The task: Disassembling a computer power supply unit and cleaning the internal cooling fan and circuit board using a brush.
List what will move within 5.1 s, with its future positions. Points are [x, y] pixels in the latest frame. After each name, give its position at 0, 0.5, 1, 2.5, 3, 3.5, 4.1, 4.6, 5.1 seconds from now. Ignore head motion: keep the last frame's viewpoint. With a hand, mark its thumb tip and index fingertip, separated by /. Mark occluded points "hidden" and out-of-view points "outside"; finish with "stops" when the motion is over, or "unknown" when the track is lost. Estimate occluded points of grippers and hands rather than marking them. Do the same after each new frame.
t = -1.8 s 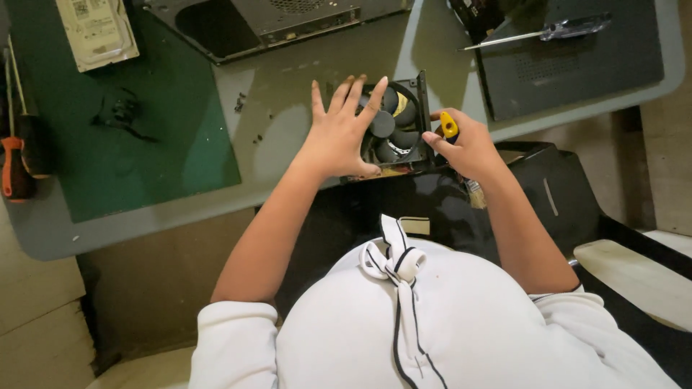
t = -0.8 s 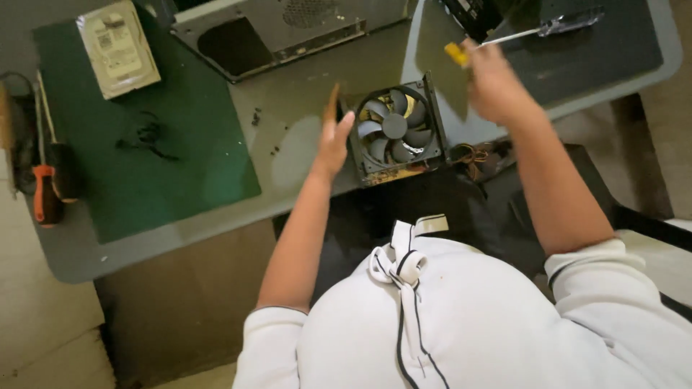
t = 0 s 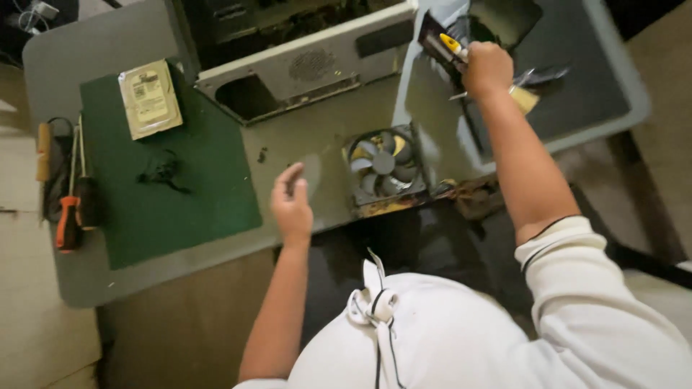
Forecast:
paintbrush with blue and yellow handle: [489, 71] [485, 185] [653, 242] [666, 256] [603, 293] [553, 281] [611, 231] [600, 276] [641, 288]
black power supply cover with fan grille: [476, 35] [503, 93] [607, 190] [636, 219] [568, 203] [644, 234] [657, 244] outside outside
left hand: [303, 182]/[301, 168] [478, 144]/[410, 94] [544, 219]/[501, 140] [520, 217]/[548, 172] [462, 216]/[466, 180] [550, 258]/[517, 160] [595, 304]/[534, 203] [605, 315]/[565, 240] [603, 341]/[565, 249]
right hand: [464, 67]/[476, 60] [470, 173]/[486, 168] [655, 238]/[630, 236] [682, 297]/[617, 294] [618, 332]/[587, 328] [546, 303]/[533, 301] [579, 246]/[570, 249] [609, 281]/[591, 286] [630, 322]/[610, 307]

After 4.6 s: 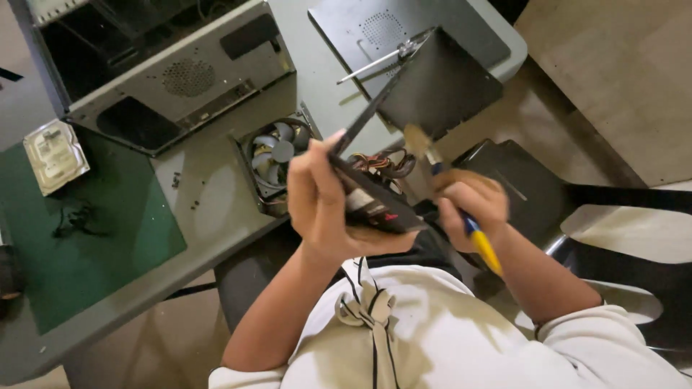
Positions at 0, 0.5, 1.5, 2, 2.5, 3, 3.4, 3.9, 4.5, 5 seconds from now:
paintbrush with blue and yellow handle: [451, 194] [479, 192] [401, 240] [413, 189] [358, 246] [405, 201] [446, 192] [488, 187] [510, 136] [431, 206]
black power supply cover with fan grille: [400, 124] [411, 148] [358, 169] [337, 161] [343, 168] [293, 148] [317, 137] [431, 181] [392, 148] [354, 131]
left hand: [420, 219]/[324, 146] [423, 245]/[327, 155] [320, 229]/[271, 158] [309, 246]/[238, 172] [320, 236]/[241, 165] [272, 251]/[184, 173] [330, 260]/[216, 203] [442, 285]/[434, 280] [347, 158]/[356, 149] [324, 173]/[326, 157]
right hand: [456, 195]/[450, 208] [473, 227]/[466, 222] [393, 266]/[387, 259] [405, 242]/[400, 239] [365, 275]/[374, 274] [396, 226]/[395, 229] [446, 201]/[434, 210] [515, 162]/[504, 158] [501, 125]/[493, 147] [404, 264]/[408, 266]

